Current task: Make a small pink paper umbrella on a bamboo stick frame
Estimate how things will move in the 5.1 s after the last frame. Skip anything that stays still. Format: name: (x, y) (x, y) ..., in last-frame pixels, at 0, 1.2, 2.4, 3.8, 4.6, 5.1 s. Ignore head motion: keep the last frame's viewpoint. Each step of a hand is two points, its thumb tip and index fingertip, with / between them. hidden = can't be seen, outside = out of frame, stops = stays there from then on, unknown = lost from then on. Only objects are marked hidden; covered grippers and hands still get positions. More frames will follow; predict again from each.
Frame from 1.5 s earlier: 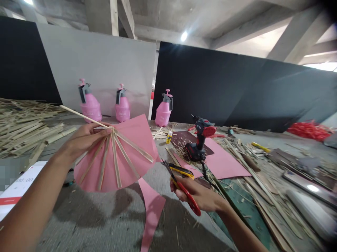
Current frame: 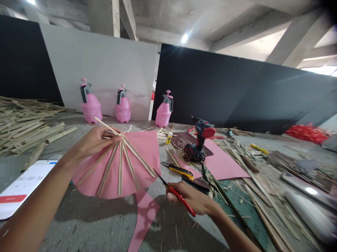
pink paper umbrella with bamboo frame: (119, 163) (119, 165) (120, 167) (121, 169) (121, 173) (118, 171)
red-handled scissors: (173, 191) (169, 189) (165, 189) (164, 190) (165, 190) (168, 194)
left hand: (123, 138)/(123, 134) (123, 141)/(123, 139) (125, 142)/(124, 142) (126, 143)/(126, 145) (129, 146)/(128, 144) (125, 143)/(125, 142)
right hand: (165, 196)/(177, 201) (160, 194)/(174, 198) (156, 192)/(171, 197) (154, 191)/(170, 200) (155, 193)/(170, 199) (159, 199)/(175, 202)

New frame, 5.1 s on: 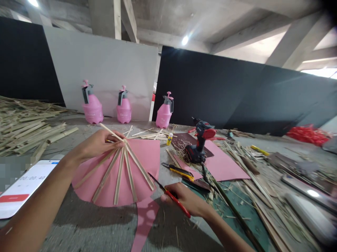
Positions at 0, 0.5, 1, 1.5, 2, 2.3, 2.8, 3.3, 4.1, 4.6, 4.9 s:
pink paper umbrella with bamboo frame: (119, 171) (125, 177) (125, 176) (124, 175) (124, 172) (122, 174) (122, 173) (124, 177) (129, 181) stops
red-handled scissors: (168, 194) (166, 193) (165, 194) (165, 192) (164, 191) (164, 187) (167, 193) stops
left hand: (126, 143)/(126, 142) (133, 148)/(132, 147) (133, 148)/(132, 145) (132, 147)/(132, 149) (131, 145)/(132, 145) (131, 147)/(132, 148) (130, 146)/(131, 146) (134, 148)/(135, 147) (140, 153)/(139, 150) stops
right hand: (159, 199)/(175, 202) (156, 195)/(169, 203) (159, 196)/(159, 202) (156, 196)/(168, 207) (154, 193)/(169, 202) (155, 191)/(168, 198) (160, 195)/(171, 204) (161, 195)/(167, 206) (158, 195)/(170, 206) (155, 195)/(170, 207) (154, 194)/(170, 205)

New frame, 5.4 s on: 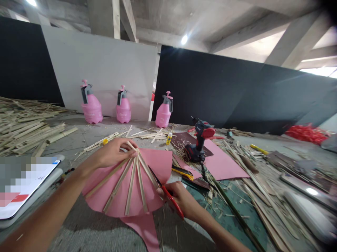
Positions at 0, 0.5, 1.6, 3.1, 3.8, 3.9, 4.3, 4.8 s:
pink paper umbrella with bamboo frame: (130, 181) (128, 184) (134, 189) (136, 192) (136, 191) (135, 195) (134, 191) (137, 196)
pink paper corner offcut: (163, 163) (159, 162) (163, 165) (164, 168) (164, 167) (166, 170) (162, 166) (164, 168)
left hand: (139, 152)/(138, 151) (140, 154)/(138, 152) (144, 158)/(143, 156) (147, 161)/(146, 160) (147, 160)/(146, 159) (149, 164)/(147, 161) (147, 161)/(146, 159) (150, 166)/(149, 163)

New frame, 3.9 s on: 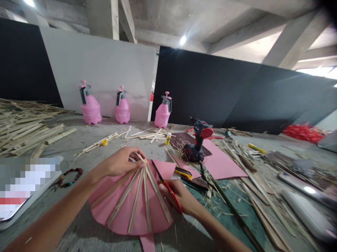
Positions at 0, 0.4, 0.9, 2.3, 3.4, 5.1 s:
pink paper umbrella with bamboo frame: (134, 195) (133, 191) (136, 196) (138, 199) (138, 198) (141, 188)
red-handled scissors: (167, 185) (166, 188) (166, 188) (167, 185) (167, 188) (164, 163)
pink paper corner offcut: (165, 169) (161, 166) (163, 168) (162, 168) (158, 172) (168, 180)
right hand: (156, 187)/(169, 197) (156, 192)/(171, 198) (155, 190)/(170, 197) (157, 186)/(168, 195) (156, 191)/(171, 197) (156, 161)/(162, 166)

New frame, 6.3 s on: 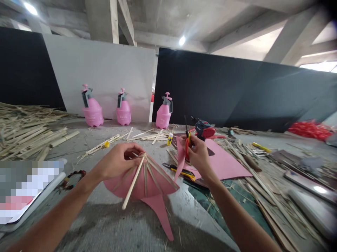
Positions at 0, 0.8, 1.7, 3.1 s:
pink paper umbrella with bamboo frame: (142, 176) (144, 152) (143, 143) (149, 138)
red-handled scissors: (187, 141) (177, 156) (164, 169) (181, 165)
pink paper corner offcut: (181, 154) (169, 159) stops
left hand: (145, 158)/(145, 156) (143, 152)/(145, 136) (145, 160)/(152, 158) (156, 169)/(159, 173)
right hand: (180, 140)/(179, 141) (165, 152)/(169, 154) (150, 170)/(150, 167) (170, 161)/(170, 165)

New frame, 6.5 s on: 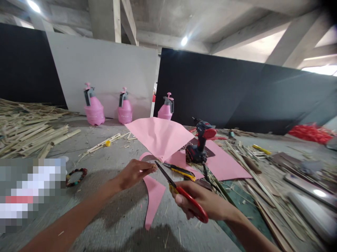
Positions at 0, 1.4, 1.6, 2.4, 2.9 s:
pink paper umbrella with bamboo frame: (160, 139) (162, 145) (163, 145) (170, 150) (171, 143)
red-handled scissors: (182, 193) (186, 182) (185, 180) (190, 178) (184, 185)
left hand: (155, 169)/(155, 172) (155, 177)/(155, 175) (152, 177)/(154, 176) (154, 176)/(155, 178) (152, 166)/(156, 168)
right hand: (171, 198)/(183, 205) (175, 176)/(175, 172) (175, 175)/(174, 174) (179, 171)/(179, 169) (175, 183)/(176, 191)

